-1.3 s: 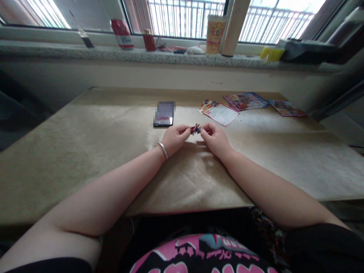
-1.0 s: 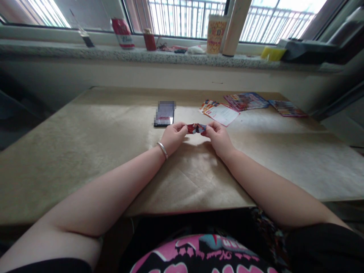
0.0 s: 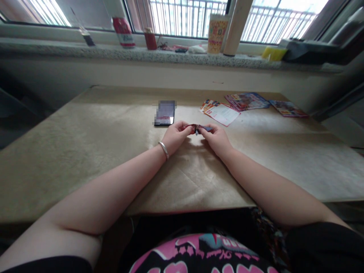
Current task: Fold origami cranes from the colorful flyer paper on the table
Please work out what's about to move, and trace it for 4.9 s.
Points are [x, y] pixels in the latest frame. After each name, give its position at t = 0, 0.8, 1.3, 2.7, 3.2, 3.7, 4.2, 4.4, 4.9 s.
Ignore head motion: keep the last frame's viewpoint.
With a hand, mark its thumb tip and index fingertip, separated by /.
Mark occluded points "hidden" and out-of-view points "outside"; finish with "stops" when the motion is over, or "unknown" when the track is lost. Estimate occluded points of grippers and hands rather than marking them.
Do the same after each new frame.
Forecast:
left hand: [197, 126]/[192, 129] [195, 126]/[191, 129] [197, 126]/[194, 128] [195, 124]/[190, 131] [196, 123]/[190, 132] [197, 123]/[190, 131] [194, 121]/[192, 129] stops

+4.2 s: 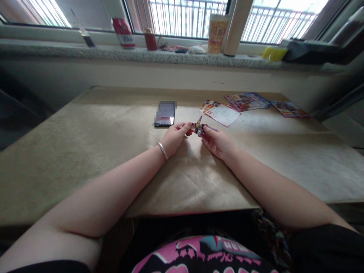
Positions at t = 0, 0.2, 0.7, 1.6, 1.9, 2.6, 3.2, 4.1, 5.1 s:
colorful origami crane: [198, 129] [198, 128] [200, 128] [202, 126] [202, 125] [200, 123] [202, 125] [202, 126] [192, 114]
left hand: [195, 121]/[193, 129] [195, 122]/[194, 130] [193, 120]/[193, 129] [193, 122]/[194, 127] [193, 125]/[195, 126] [191, 123]/[195, 123] [196, 127]/[197, 128] [202, 138]/[201, 134] [185, 135]/[185, 133]
right hand: [201, 126]/[201, 127] [202, 126]/[200, 126] [202, 128]/[201, 127] [206, 123]/[205, 125] [203, 125]/[204, 127] [210, 119]/[210, 127] [205, 127]/[206, 125] [207, 124]/[206, 126] [197, 109]/[197, 110]

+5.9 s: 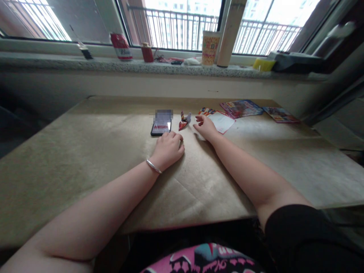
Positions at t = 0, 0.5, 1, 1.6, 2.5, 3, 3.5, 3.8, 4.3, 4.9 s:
square flyer sheet with white back and red border: [221, 122] [220, 123] [217, 126] [203, 142] [197, 149] [198, 149] [199, 150] [199, 151] [201, 157] [202, 160]
left hand: [183, 145]/[182, 142] [183, 145]/[182, 142] [184, 146]/[183, 142] [193, 151]/[193, 139] [193, 154]/[189, 139] [195, 156]/[194, 142] [195, 159]/[194, 142] [193, 156]/[191, 140] [193, 155]/[196, 144] [196, 157]/[199, 144]
right hand: [194, 125]/[195, 118] [220, 133]/[221, 128] [217, 136]/[218, 135] [207, 155]/[202, 153] [213, 162]/[204, 147] [210, 163]/[203, 146] [212, 158]/[206, 155] [214, 156]/[212, 158] [215, 155]/[216, 159] [209, 148]/[210, 149]

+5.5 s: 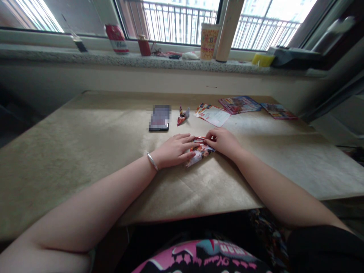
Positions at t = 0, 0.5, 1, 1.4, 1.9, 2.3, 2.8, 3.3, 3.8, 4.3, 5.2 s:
square flyer sheet with white back and red border: [200, 152] [200, 151] [200, 150] [197, 142] [195, 144] [194, 142] [194, 143] [195, 144] [194, 145] [198, 143] [198, 139]
left hand: [195, 154]/[201, 145] [194, 152]/[200, 145] [194, 151]/[197, 135] [190, 137]/[189, 129] [189, 136]/[188, 132] [190, 136]/[189, 133] [188, 136]/[190, 131] [189, 136]/[192, 131] [188, 137]/[191, 132] [193, 145]/[196, 141] [194, 152]/[198, 141]
right hand: [205, 140]/[207, 142] [203, 142]/[204, 140] [204, 144]/[207, 145] [204, 138]/[206, 140] [199, 138]/[201, 141] [199, 138]/[197, 132] [200, 137]/[196, 132] [198, 136]/[197, 135] [195, 134]/[197, 137] [196, 135]/[198, 137] [198, 130]/[198, 132]

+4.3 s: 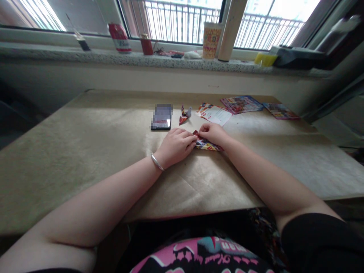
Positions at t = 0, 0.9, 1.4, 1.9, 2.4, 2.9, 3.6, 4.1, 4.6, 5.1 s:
square flyer sheet with white back and red border: [201, 143] [201, 138] [202, 137] [201, 136] [201, 136] [199, 134] [199, 135] [201, 136] stops
left hand: [196, 144]/[199, 141] [197, 152]/[201, 140] stops
right hand: [198, 134]/[200, 136] [200, 129]/[200, 131] [201, 128]/[200, 130] [201, 127]/[201, 128] [201, 127]/[201, 129] [202, 140]/[205, 139] [201, 144]/[206, 142] [209, 144]/[216, 143] [217, 144]/[225, 143] [225, 145]/[231, 143]

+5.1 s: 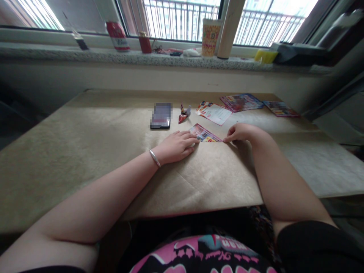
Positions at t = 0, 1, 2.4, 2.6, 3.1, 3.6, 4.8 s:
square flyer sheet with white back and red border: [201, 134] [198, 130] [198, 131] [198, 131] [197, 131] [199, 132] [193, 134]
left hand: [194, 149]/[200, 143] [194, 148]/[199, 138] [185, 137]/[187, 134] [184, 138]/[186, 135] [180, 137]/[179, 136] [176, 135]/[173, 138] [192, 143]/[191, 139]
right hand: [223, 143]/[230, 141] [204, 140]/[198, 141] [205, 140]/[200, 140] [206, 139]/[201, 140] [207, 140]/[201, 140] [209, 139]/[202, 140] [198, 143]/[196, 142]

